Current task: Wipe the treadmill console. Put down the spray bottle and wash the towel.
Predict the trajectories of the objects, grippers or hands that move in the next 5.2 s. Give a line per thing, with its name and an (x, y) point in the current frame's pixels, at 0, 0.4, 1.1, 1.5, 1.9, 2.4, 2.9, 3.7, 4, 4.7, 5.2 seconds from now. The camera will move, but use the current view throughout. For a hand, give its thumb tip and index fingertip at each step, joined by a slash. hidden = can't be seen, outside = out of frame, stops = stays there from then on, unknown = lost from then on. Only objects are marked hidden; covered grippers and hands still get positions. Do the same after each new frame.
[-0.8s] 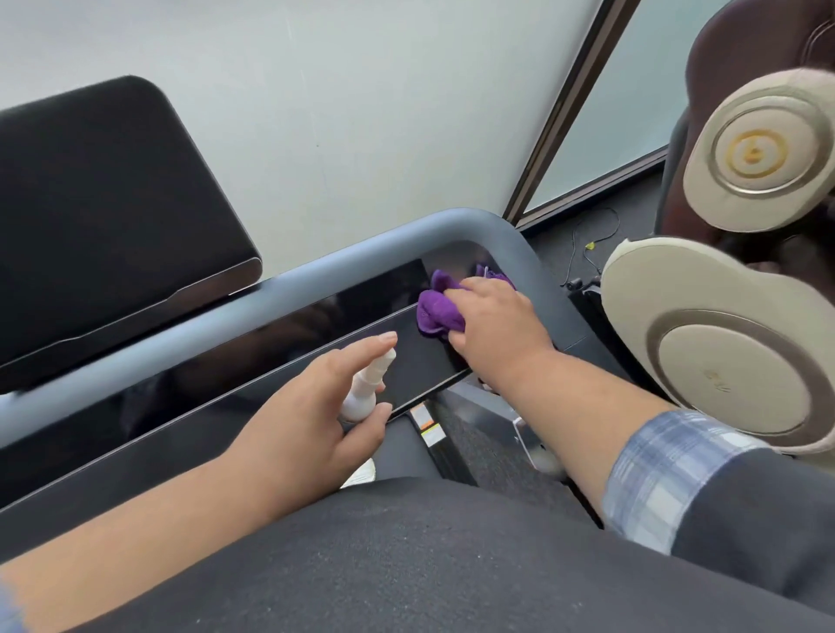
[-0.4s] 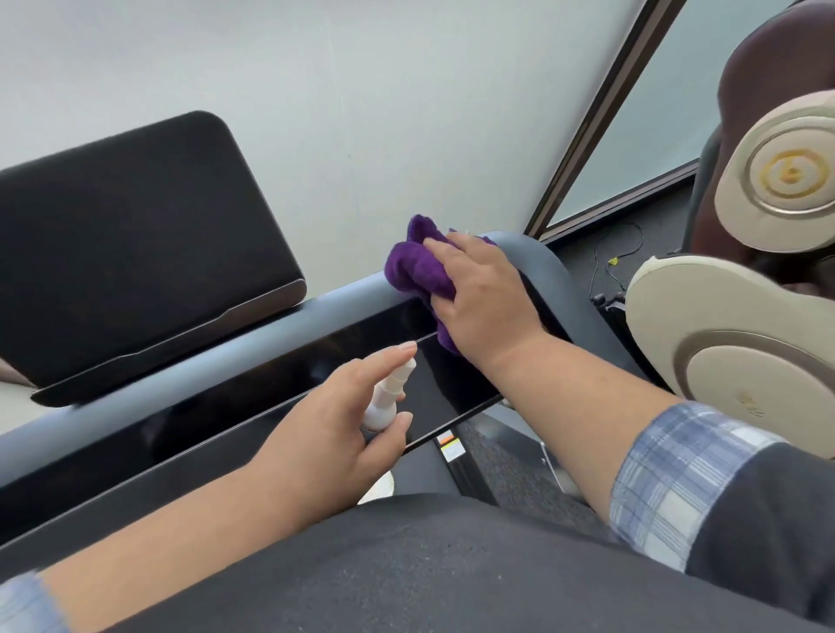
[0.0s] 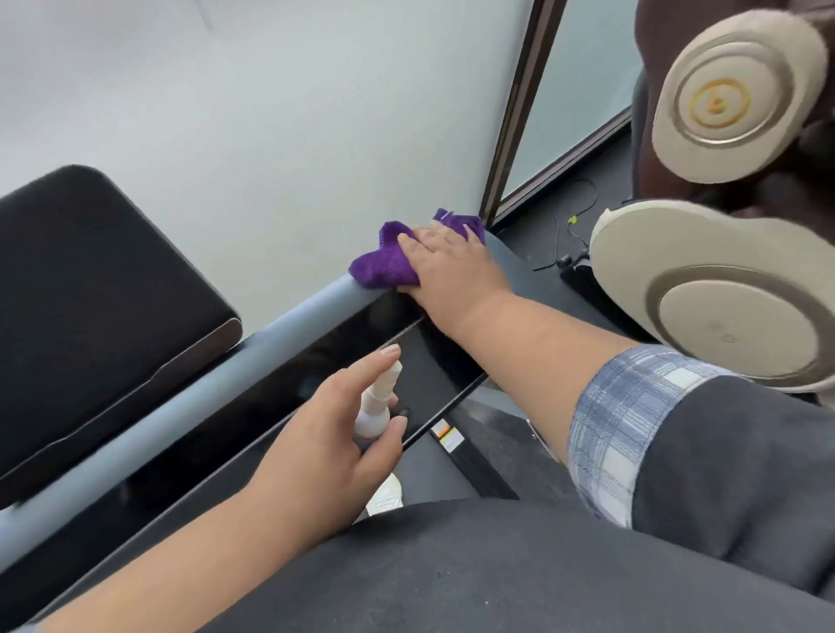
purple towel: (397, 258) (510, 311) (751, 428) outside outside hidden hidden hidden outside outside outside
small white and blue spray bottle: (373, 412) (480, 397) (717, 416) outside outside hidden hidden outside outside outside outside
left hand: (397, 429)/(406, 360) (505, 422)/(545, 355) (756, 445)/(826, 421) outside unknown
right hand: (395, 279)/(400, 232) (523, 319)/(523, 280) (753, 436)/(792, 363) outside outside unknown

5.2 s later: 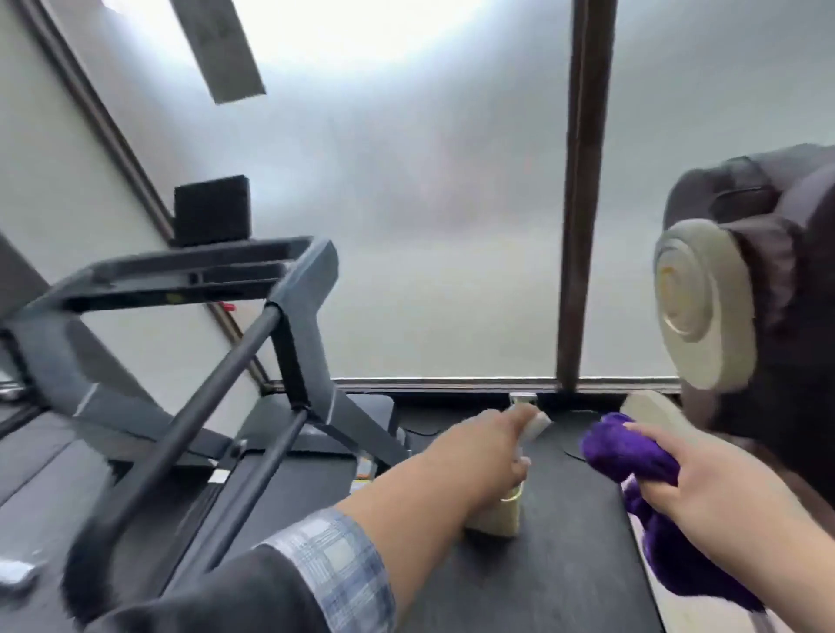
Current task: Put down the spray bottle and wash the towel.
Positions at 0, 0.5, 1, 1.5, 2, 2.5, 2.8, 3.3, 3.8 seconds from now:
purple towel: (648, 502) (392, 328) (321, 286) (323, 276) (350, 265) (407, 279) (421, 303) (445, 319) (456, 392)
small white and blue spray bottle: (524, 437) (305, 287) (237, 237) (262, 246) (260, 249) (260, 249) (260, 249) hidden hidden
left hand: (519, 455)/(534, 413) (304, 301)/(297, 273) (240, 227)/(224, 211) (270, 243)/(251, 225) (336, 231)/(320, 185) (399, 273)/(406, 269) (418, 289)/(425, 291) (438, 320)/(435, 315) (452, 391)/(443, 389)
right hand: (649, 486)/(615, 457) (382, 310)/(354, 282) (321, 272)/(296, 251) (321, 263)/(300, 245) (334, 243)/(333, 236) (406, 241)/(419, 247) (424, 297)/(437, 289) (453, 318)/(452, 308) (467, 393)/(463, 382)

